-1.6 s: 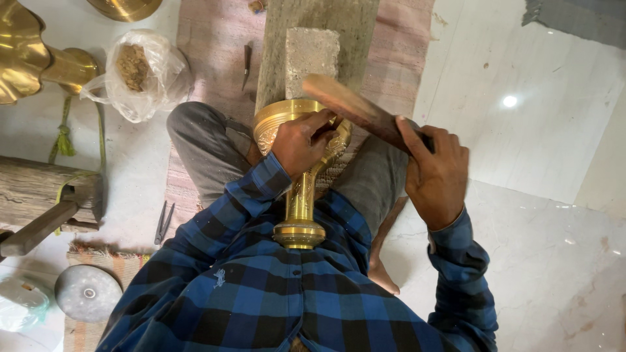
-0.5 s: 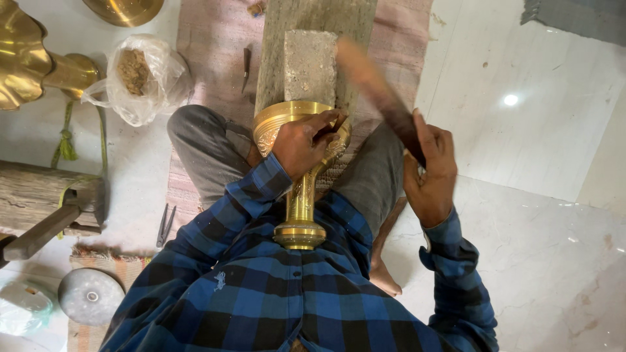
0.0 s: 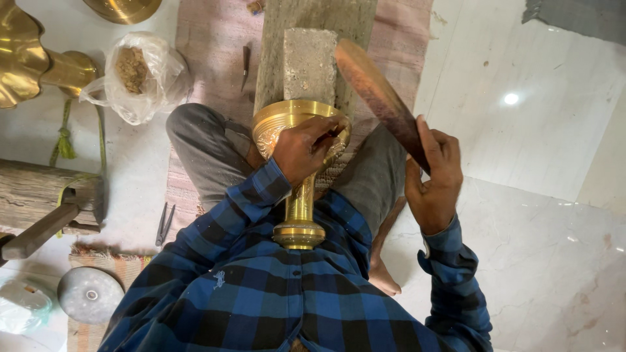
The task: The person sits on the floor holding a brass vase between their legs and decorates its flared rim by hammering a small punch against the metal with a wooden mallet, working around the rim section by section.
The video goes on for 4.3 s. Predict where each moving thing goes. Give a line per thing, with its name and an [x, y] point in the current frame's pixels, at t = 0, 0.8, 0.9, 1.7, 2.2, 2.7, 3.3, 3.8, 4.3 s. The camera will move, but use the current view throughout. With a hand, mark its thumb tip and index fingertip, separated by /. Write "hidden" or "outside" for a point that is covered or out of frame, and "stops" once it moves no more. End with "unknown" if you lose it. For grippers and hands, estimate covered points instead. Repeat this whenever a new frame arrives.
wooden mallet: [384, 102] [379, 104] [381, 103] [381, 105] [377, 109] [373, 115] [359, 117] [358, 114] [327, 107]
small metal punch: [335, 130] [334, 128] [334, 128] [333, 133] [334, 131] [301, 115] [293, 109] [299, 124] [299, 129]
left hand: [333, 140]/[341, 116] [332, 140]/[339, 112] [331, 140]/[338, 114] [334, 139]/[340, 116] [334, 142]/[339, 120] [315, 123]/[314, 100] [310, 120]/[303, 89] [315, 132]/[306, 107] [318, 131]/[310, 117]
right hand: [414, 158]/[421, 118] [403, 162]/[412, 122] [402, 161]/[407, 121] [404, 164]/[412, 124] [407, 165]/[399, 128] [408, 168]/[408, 128] [408, 153]/[386, 117] [416, 139]/[385, 110] [400, 133]/[354, 97]

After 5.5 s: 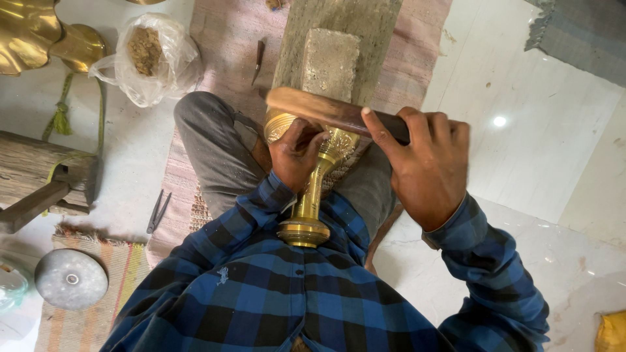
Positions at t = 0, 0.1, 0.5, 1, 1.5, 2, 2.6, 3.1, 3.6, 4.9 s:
wooden mallet: [338, 114] [330, 110] [339, 120] [334, 120] [327, 122] [332, 121] [324, 125] [327, 137] [325, 132] [331, 136]
left hand: [324, 135]/[321, 121] [324, 135]/[320, 119] [323, 136]/[319, 119] [324, 140]/[321, 127] [322, 139]/[322, 123] [323, 141]/[319, 124] [325, 142]/[320, 126] [318, 145]/[319, 135] stops
right hand: [402, 144]/[366, 113] [400, 143]/[366, 109] [399, 144]/[364, 116] [402, 151]/[371, 120] [396, 150]/[363, 120] [403, 152]/[373, 123] [395, 154]/[366, 128] [395, 157]/[360, 135] [392, 156]/[367, 132] [395, 163]/[371, 138]

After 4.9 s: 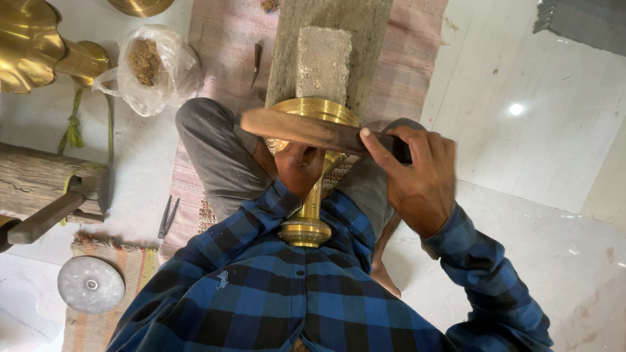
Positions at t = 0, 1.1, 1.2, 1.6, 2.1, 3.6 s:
wooden mallet: [326, 134] [326, 136] [332, 135] [339, 141] [332, 146] [340, 132]
right hand: [394, 158]/[366, 134] [395, 159]/[367, 136] [403, 157]/[370, 138] [399, 160]/[367, 144] [396, 163]/[370, 146] [403, 163]/[381, 135]

